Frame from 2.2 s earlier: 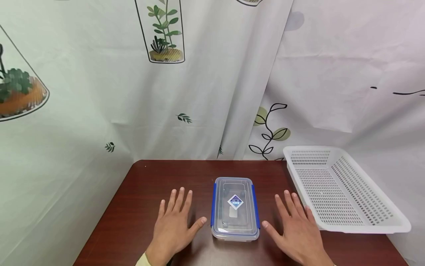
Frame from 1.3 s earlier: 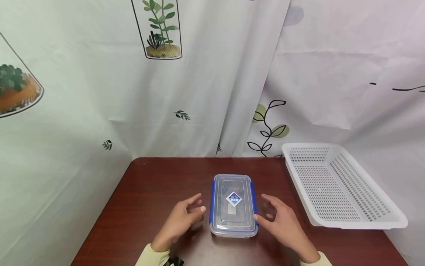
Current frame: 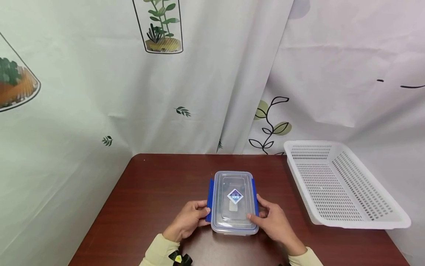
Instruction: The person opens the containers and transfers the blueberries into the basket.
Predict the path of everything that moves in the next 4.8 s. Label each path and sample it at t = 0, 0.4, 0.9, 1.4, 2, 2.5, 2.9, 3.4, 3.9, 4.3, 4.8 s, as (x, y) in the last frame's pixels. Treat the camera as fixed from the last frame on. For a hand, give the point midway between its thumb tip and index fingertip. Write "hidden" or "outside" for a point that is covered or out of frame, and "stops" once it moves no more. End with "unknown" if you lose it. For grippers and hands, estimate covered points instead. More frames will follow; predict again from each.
left hand: (210, 209) (207, 211) (212, 208) (216, 209) (216, 209) (216, 209) (214, 209) (213, 208) (213, 208) (213, 204) (217, 201)
right hand: (249, 208) (250, 206) (251, 209) (253, 208) (254, 208) (257, 208) (257, 209) (255, 208) (249, 204) (249, 204) (258, 203)

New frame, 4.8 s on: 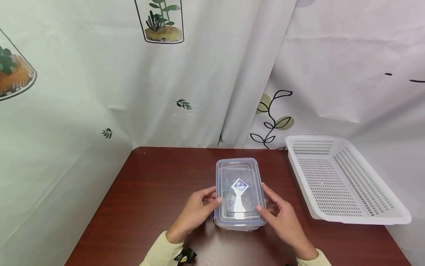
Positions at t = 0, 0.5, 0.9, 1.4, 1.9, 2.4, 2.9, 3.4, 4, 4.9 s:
clear plastic lid with diamond label: (240, 191) (251, 192) (247, 191) (207, 191) (177, 200) (174, 212) stops
left hand: (217, 196) (225, 195) (221, 195) (182, 193) (153, 206) (150, 215) (150, 214) (169, 204) (204, 200) (216, 205)
right hand: (258, 198) (267, 200) (265, 202) (225, 203) (190, 211) (184, 220) (184, 220) (192, 211) (226, 190) (224, 215)

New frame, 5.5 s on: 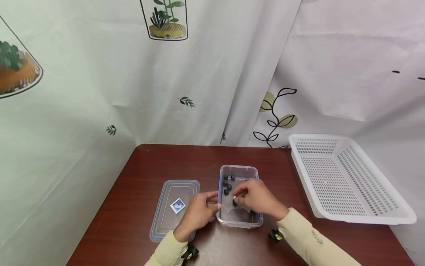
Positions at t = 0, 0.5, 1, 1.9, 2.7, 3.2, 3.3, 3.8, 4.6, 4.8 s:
blueberry: (235, 203) (276, 182) (327, 183) hidden hidden hidden hidden hidden hidden hidden
blueberry: (253, 213) (253, 213) (253, 213) (253, 213) (253, 213) (253, 213) (253, 213) (250, 213) (244, 215) (241, 209)
right hand: (232, 200) (274, 181) (328, 181) (314, 179) (245, 205) (245, 214) (246, 215) (249, 221) (241, 216) (237, 209)

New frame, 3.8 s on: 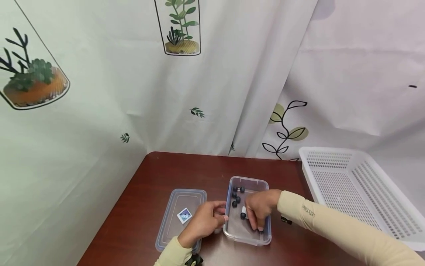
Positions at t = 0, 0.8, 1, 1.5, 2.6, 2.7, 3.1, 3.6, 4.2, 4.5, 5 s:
blueberry: (258, 225) (252, 226) (249, 219) (280, 190) (354, 192) (354, 207) stops
right hand: (257, 233) (249, 228) (245, 220) (278, 189) (363, 191) (363, 190) (331, 180) (271, 180) (249, 194) (253, 197) (257, 201)

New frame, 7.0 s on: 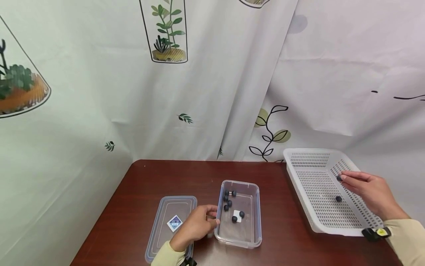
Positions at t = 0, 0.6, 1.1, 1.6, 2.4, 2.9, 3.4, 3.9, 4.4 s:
blueberry: (339, 178) (316, 214) stops
blueberry: (242, 214) (242, 214) (242, 214) (242, 214) (242, 214) (242, 215) (238, 208) (261, 181) (315, 192)
right hand: (344, 178) (335, 185) (308, 176) (255, 187) (236, 213) (239, 217) (234, 209) (258, 181) (316, 191)

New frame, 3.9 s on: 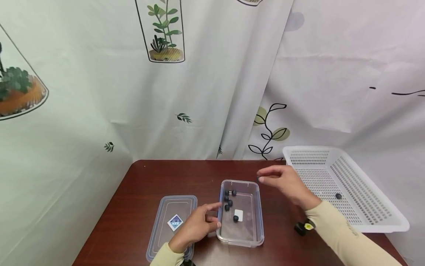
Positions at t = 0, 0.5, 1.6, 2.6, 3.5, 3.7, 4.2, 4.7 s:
blueberry: (260, 179) (315, 189) (331, 222) (331, 222) (331, 222) (331, 222) (331, 222) hidden
blueberry: (236, 219) (236, 219) (236, 219) (236, 219) (235, 218) (235, 217) (243, 199) (280, 184)
right hand: (257, 179) (315, 188) (304, 181) (230, 207) (232, 221) (231, 218) (238, 201) (276, 183)

